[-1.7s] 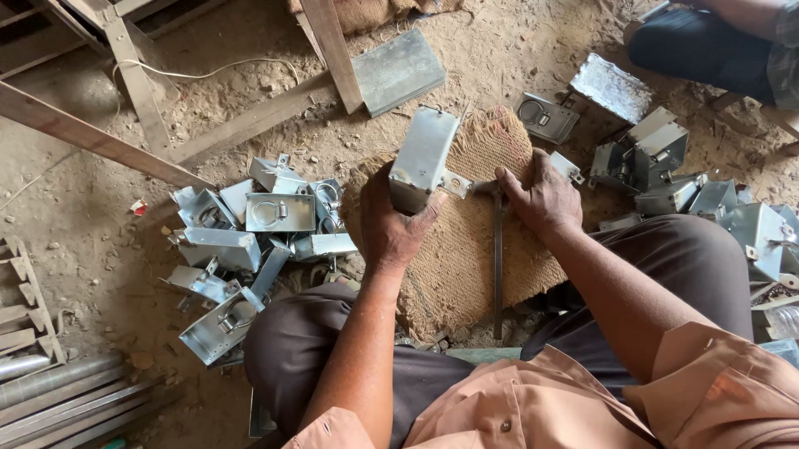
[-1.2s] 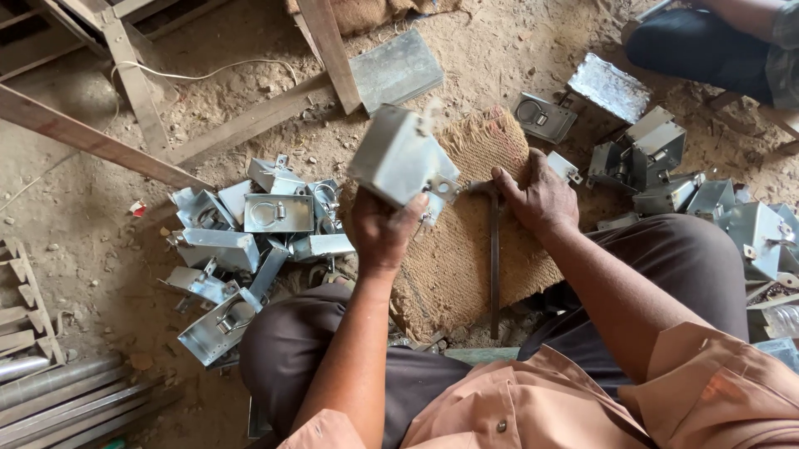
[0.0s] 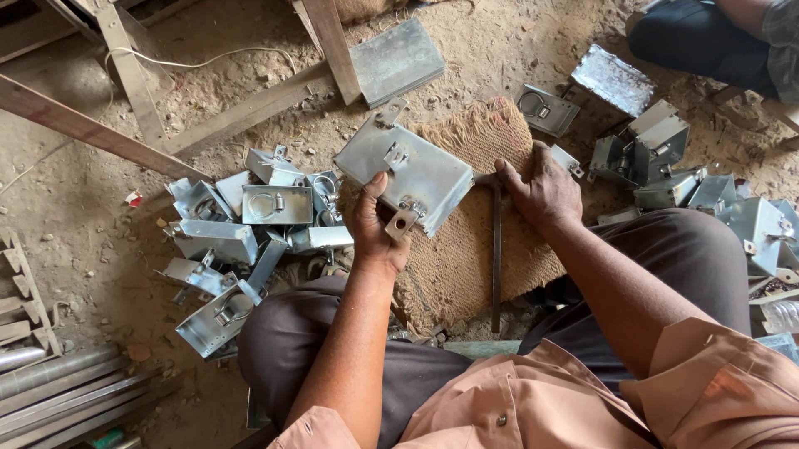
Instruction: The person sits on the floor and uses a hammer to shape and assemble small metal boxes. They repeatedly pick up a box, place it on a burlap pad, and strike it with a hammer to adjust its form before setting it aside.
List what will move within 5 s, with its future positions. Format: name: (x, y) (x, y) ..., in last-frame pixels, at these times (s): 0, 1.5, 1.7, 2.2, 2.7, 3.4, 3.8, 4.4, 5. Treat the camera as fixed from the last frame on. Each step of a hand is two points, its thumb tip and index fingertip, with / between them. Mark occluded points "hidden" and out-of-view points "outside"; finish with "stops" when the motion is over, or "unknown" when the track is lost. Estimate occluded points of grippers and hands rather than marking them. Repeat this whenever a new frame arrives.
galvanized metal box with tabs: (404, 172) (403, 170) (405, 169) (409, 180) (391, 182) stops
left hand: (381, 181)/(381, 166) (390, 180)/(368, 177) (385, 177)/(401, 180) (433, 212)/(418, 244) (334, 139)/(335, 141) (364, 117)/(361, 128) (368, 122)/(370, 143) (393, 140)/(354, 100) (424, 171)/(369, 107)

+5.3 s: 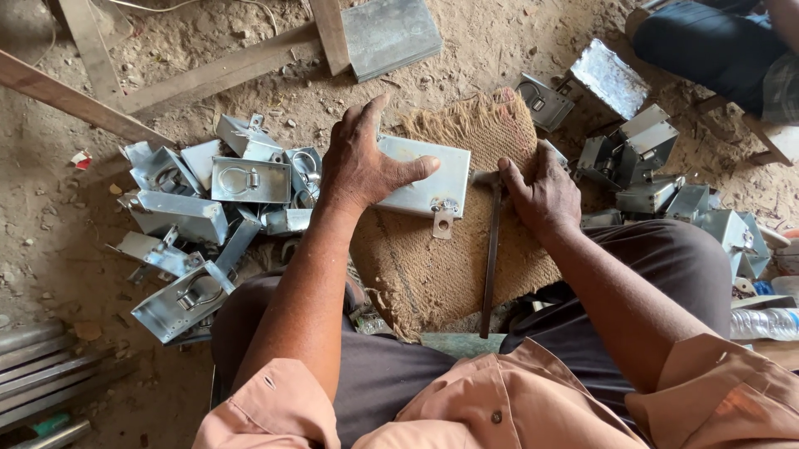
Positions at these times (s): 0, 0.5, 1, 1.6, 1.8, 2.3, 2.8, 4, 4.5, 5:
galvanized metal box with tabs: (416, 178) (416, 178) (416, 178) (416, 178) (416, 178) (416, 178) (416, 178) (394, 239) (392, 236) (396, 194)
ball-peen hammer: (493, 237) (493, 237) (493, 237) (493, 237) (493, 237) (493, 237) (493, 237) (489, 256) (492, 250) (513, 240)
left hand: (437, 167)/(383, 91) (426, 172)/(379, 100) (423, 181)/(375, 109) (427, 183)/(376, 112) (427, 182)/(375, 112) (227, 75)/(275, 83) (364, 126)/(299, 88) (318, 219)/(303, 205) (303, 208)/(297, 195) (322, 200)/(316, 193)
right hand: (502, 163)/(543, 138) (504, 171)/(547, 152) (494, 179)/(541, 155) (497, 179)/(540, 155) (495, 179)/(538, 157) (489, 175)/(529, 154) (496, 173)/(539, 147) (462, 246)/(483, 214) (461, 239)/(485, 223) (489, 244)/(497, 220)

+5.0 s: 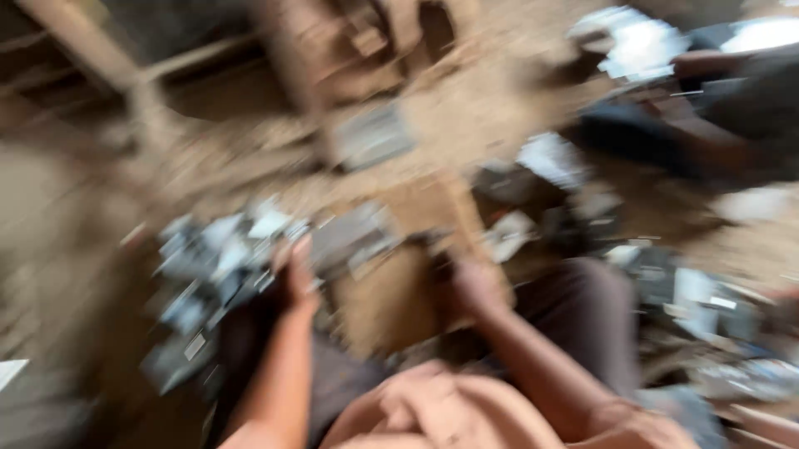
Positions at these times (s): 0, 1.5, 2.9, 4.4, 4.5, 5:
galvanized metal box with tabs: (351, 237) (333, 251) (346, 244) stops
ball-peen hammer: (447, 274) (418, 264) (444, 269) stops
left hand: (304, 246)/(303, 243) (305, 256)/(300, 236) (292, 251)/(290, 237) (280, 249)/(299, 239) (281, 249)/(300, 239) (288, 244)/(307, 237)
right hand: (439, 284)/(447, 265) (422, 258)/(426, 228) (433, 265)/(435, 244) (437, 266)/(441, 243) stops

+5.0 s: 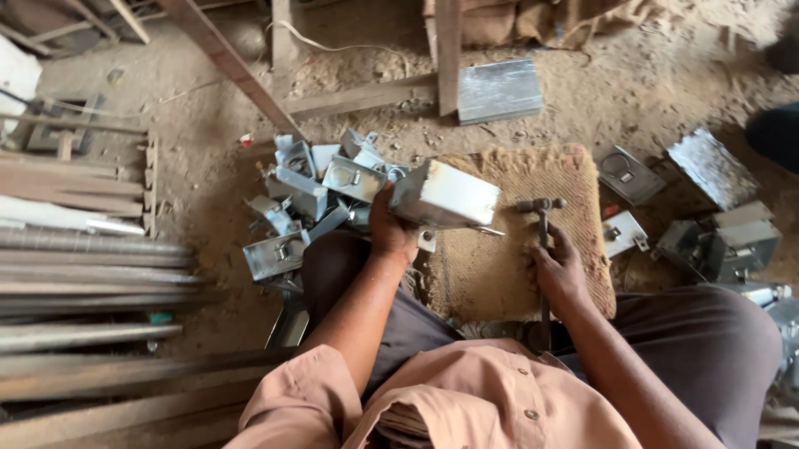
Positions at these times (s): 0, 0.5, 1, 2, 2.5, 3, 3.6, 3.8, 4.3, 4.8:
galvanized metal box with tabs: (446, 197) (456, 191) (272, 163) (292, 224) (286, 215) (273, 207) stops
ball-peen hammer: (544, 249) (547, 251) (552, 250) (547, 244) (547, 248) (544, 245) (506, 263) stops
left hand: (385, 185)/(403, 182) (383, 192)/(396, 184) (240, 201)/(247, 180) (266, 247)/(281, 232) (263, 234)/(280, 227) (259, 213)/(281, 212) (567, 191)/(549, 157) (574, 203)/(559, 164) (575, 197)/(563, 160) (581, 189)/(568, 154)
right hand: (534, 244)/(539, 223) (533, 249)/(533, 232) (536, 250)/(538, 236) (537, 250)/(538, 233) (538, 248)/(539, 233) (532, 246)/(536, 228) (554, 249)/(558, 228) (672, 235)/(674, 220) (783, 221)/(769, 221) (725, 218)/(718, 219)

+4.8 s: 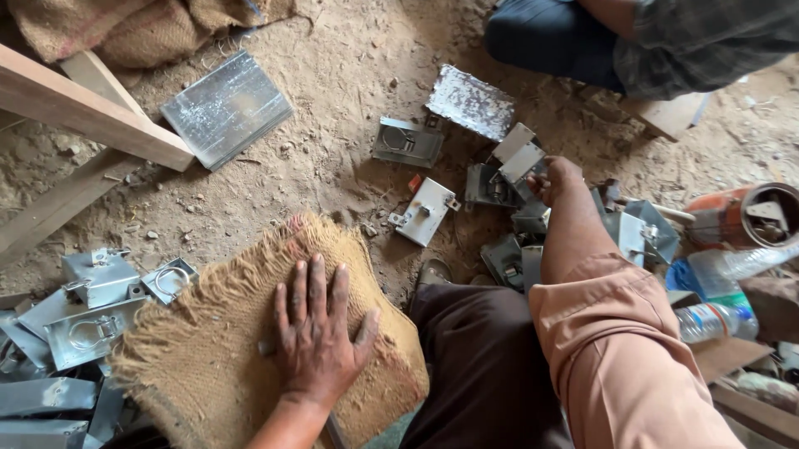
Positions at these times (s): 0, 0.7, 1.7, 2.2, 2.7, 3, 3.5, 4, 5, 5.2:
ball-peen hammer: (331, 424) (331, 424) (331, 424) (331, 424) (331, 424) (331, 424) (336, 408) (334, 415) (341, 401) (339, 398)
galvanized metal box with tabs: (527, 172) (530, 173) (550, 171) (545, 284) outside outside outside outside outside outside
left hand: (371, 311)/(337, 263) (370, 309)/(336, 263) (375, 316)/(340, 268) (380, 363)/(316, 310) outside outside outside outside outside outside
right hand: (551, 160)/(547, 160) (563, 154)/(559, 154) (570, 158)/(558, 157) (555, 272)/(534, 260) outside outside (328, 437)/(357, 412) (324, 436)/(352, 430) (329, 429)/(350, 400) (330, 427)/(345, 400)

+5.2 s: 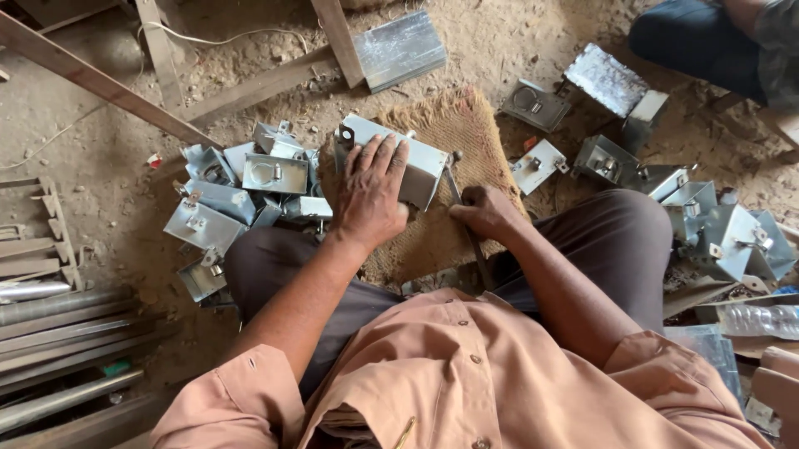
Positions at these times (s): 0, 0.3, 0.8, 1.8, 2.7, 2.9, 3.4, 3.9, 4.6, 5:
ball-peen hammer: (459, 203) (452, 202) (458, 199) (480, 184) (473, 195) (471, 196) (473, 196) (472, 197) (475, 194) (485, 196)
left hand: (389, 199)/(398, 139) (429, 137)/(417, 134) (424, 129)/(438, 114) (422, 117)/(414, 138) (437, 129)/(418, 130) (435, 128)/(416, 134) (434, 132)/(412, 146) (434, 133)/(413, 144) (437, 132)/(418, 142) (430, 132)/(420, 135)
right hand: (453, 210)/(462, 208) (447, 218)/(460, 212) (453, 208)/(456, 205) (473, 194)/(473, 203) (458, 208)/(466, 208) (455, 207)/(463, 209) (454, 205)/(461, 204) (454, 206)/(461, 202) (458, 205)/(467, 200) (468, 207)/(476, 210)

